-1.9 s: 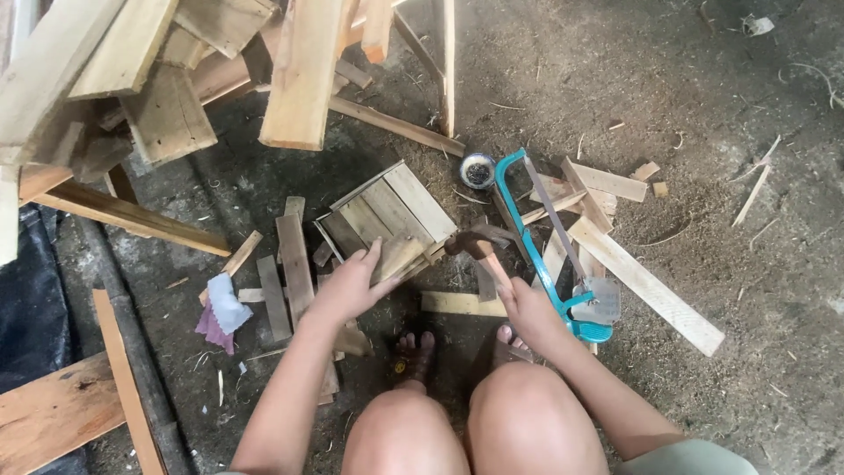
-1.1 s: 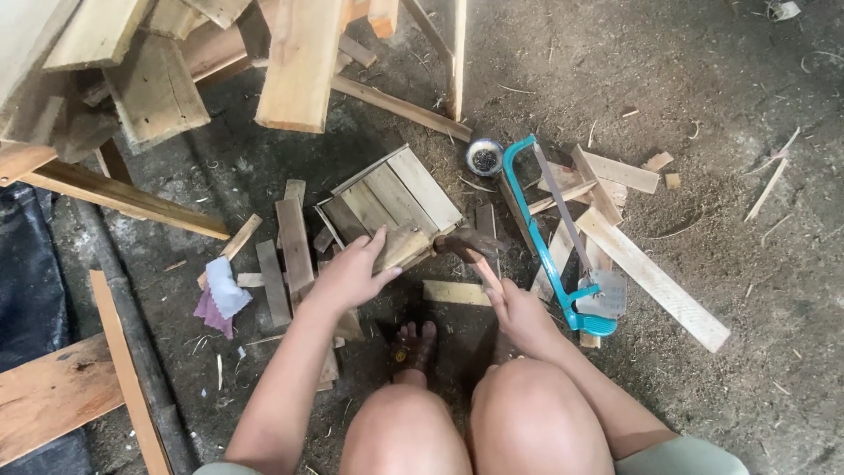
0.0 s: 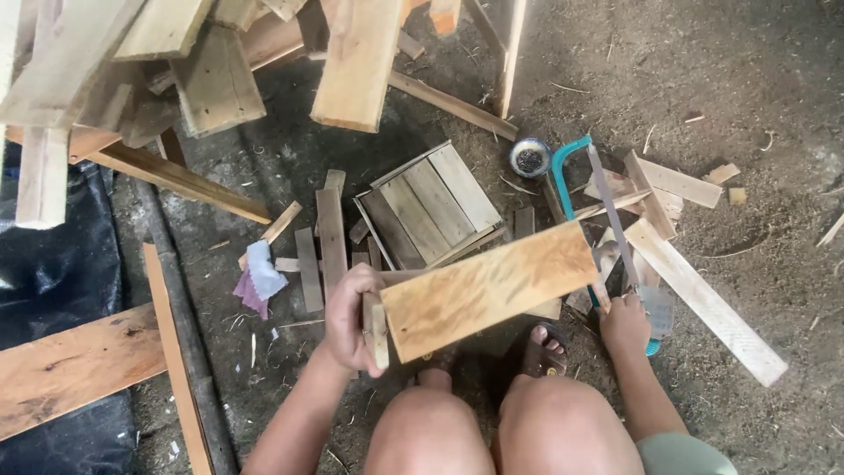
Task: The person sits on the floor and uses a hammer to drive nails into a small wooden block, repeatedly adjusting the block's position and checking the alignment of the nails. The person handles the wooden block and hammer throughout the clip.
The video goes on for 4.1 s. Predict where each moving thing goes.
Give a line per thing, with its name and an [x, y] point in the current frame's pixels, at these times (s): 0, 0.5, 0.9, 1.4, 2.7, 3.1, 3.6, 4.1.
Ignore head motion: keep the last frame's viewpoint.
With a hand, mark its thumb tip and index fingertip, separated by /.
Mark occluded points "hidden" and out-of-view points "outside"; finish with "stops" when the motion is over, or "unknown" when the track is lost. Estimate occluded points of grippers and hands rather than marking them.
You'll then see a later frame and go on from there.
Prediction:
claw hammer: [601, 296] [595, 298] [575, 306] [575, 306] [575, 306] [575, 306] [618, 286] [602, 287]
nailed three-plank wooden frame: [455, 301] [465, 341] [466, 354] [466, 354] [464, 331] [423, 260] [417, 228] [413, 238]
left hand: [382, 388]/[388, 295] [413, 404]/[415, 317] [424, 410]/[422, 319] [435, 408]/[420, 316] [443, 391]/[419, 298] [431, 288]/[396, 242] [433, 238]/[400, 221] [435, 248]/[396, 235]
right hand: [601, 311]/[617, 307] [498, 392]/[496, 272] [445, 395]/[445, 318] [446, 387]/[442, 310] [449, 375]/[435, 277] [529, 269]/[549, 215] [570, 305]/[585, 304] [590, 303]/[612, 300]

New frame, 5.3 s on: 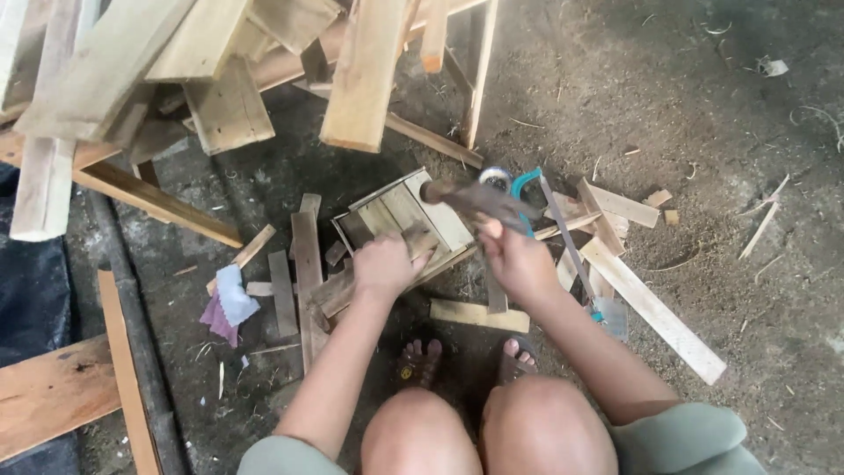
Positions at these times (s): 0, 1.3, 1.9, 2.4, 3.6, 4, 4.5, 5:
claw hammer: [492, 227] [498, 237] [480, 235] [473, 245] [462, 236] [459, 229] [470, 237] [551, 245]
nailed three-plank wooden frame: [402, 251] [413, 250] [418, 246] [415, 252] [416, 245] [411, 242] [416, 248] [399, 228]
left hand: [430, 255]/[393, 247] [437, 258]/[400, 251] [441, 254]/[402, 244] [433, 253]/[399, 256] [434, 249]/[398, 242] [430, 246]/[394, 242] [436, 249]/[399, 249] [406, 245]/[369, 236]
right hand: [484, 240]/[499, 241] [496, 254]/[508, 254] [479, 250]/[492, 252] [478, 263]/[490, 258] [470, 255]/[482, 250] [463, 247]/[477, 247] [479, 257]/[489, 251] [538, 257]/[549, 268]

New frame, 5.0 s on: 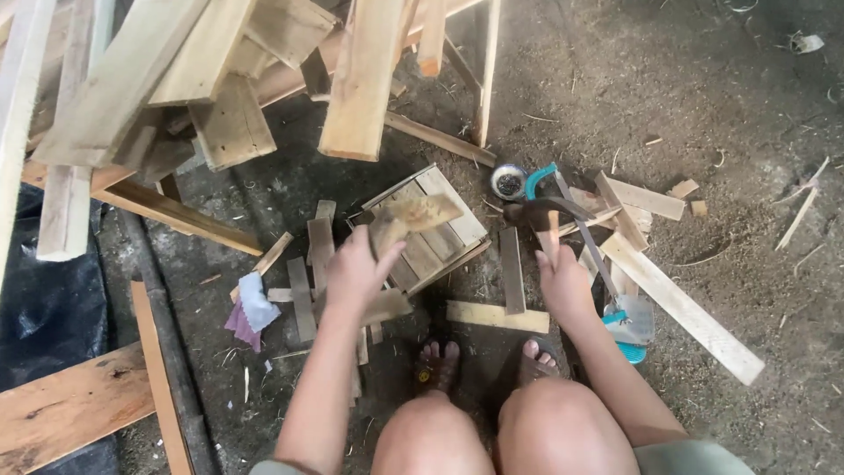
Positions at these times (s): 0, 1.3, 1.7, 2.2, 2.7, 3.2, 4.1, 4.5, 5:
claw hammer: [550, 240] [556, 335] [561, 341] stops
nailed three-plank wooden frame: [398, 231] [447, 276] [453, 279] [450, 317] [443, 337] [448, 338] [450, 334] [450, 332] [452, 325]
left hand: [405, 247]/[370, 239] [392, 343]/[387, 275] [400, 350]/[389, 280] [421, 377]/[412, 293] [416, 379]/[406, 304] [419, 373]/[411, 303] [424, 368]/[417, 306] stops
right hand: [539, 254]/[551, 264] [562, 341]/[568, 338] [587, 289]/[589, 287] [436, 353]/[418, 276] [421, 381]/[413, 291] [421, 374]/[426, 290] [422, 364]/[429, 285] [423, 362]/[426, 283] [430, 359]/[421, 277]

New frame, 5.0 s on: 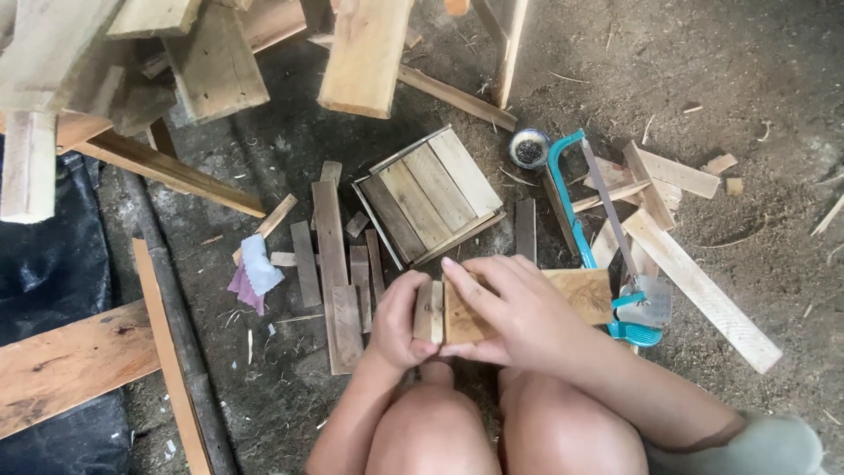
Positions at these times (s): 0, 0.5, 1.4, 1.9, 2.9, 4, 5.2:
nailed three-plank wooden frame: [472, 314] [431, 265] [450, 220] [432, 212] [434, 218] [436, 222] [442, 219]
left hand: [435, 356]/[435, 287] [357, 298]/[369, 249] [391, 238]/[322, 201] [382, 205]/[367, 163] [385, 205]/[366, 170] [401, 233]/[382, 195] [355, 298]/[328, 293]
right hand: [446, 351]/[441, 260] [594, 249]/[628, 166] [501, 257]/[508, 203] [486, 219]/[482, 178] [489, 224]/[489, 154] [489, 228]/[487, 179] [489, 230]/[498, 157]

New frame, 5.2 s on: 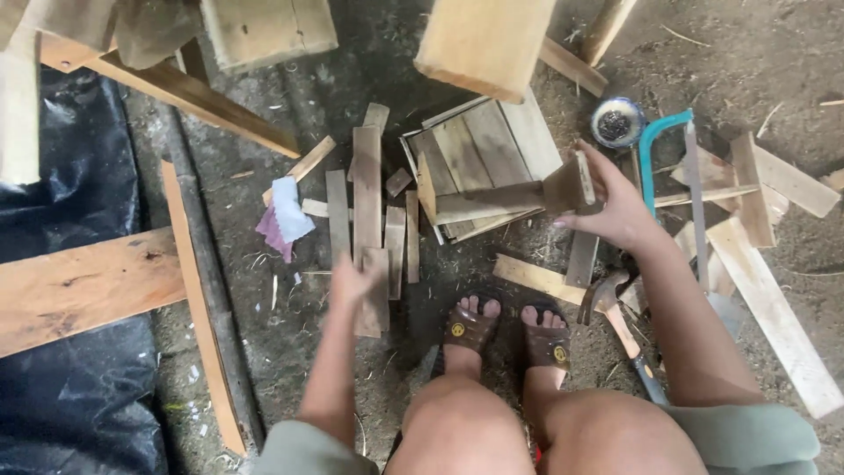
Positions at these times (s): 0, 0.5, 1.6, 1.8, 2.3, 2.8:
short pale wooden plank: [373, 288] [361, 281] [528, 178] [503, 175] [366, 264] [386, 281]
left hand: [385, 269]/[356, 257] [369, 306]/[345, 291] [500, 209]/[519, 149] [472, 208]/[485, 150] [363, 295]/[336, 269] [336, 265]/[327, 264]
right hand: [553, 229]/[581, 139] [559, 237]/[601, 140] [601, 165]/[598, 142] [609, 165]/[608, 134] [657, 192]/[659, 174] [659, 200]/[671, 182]

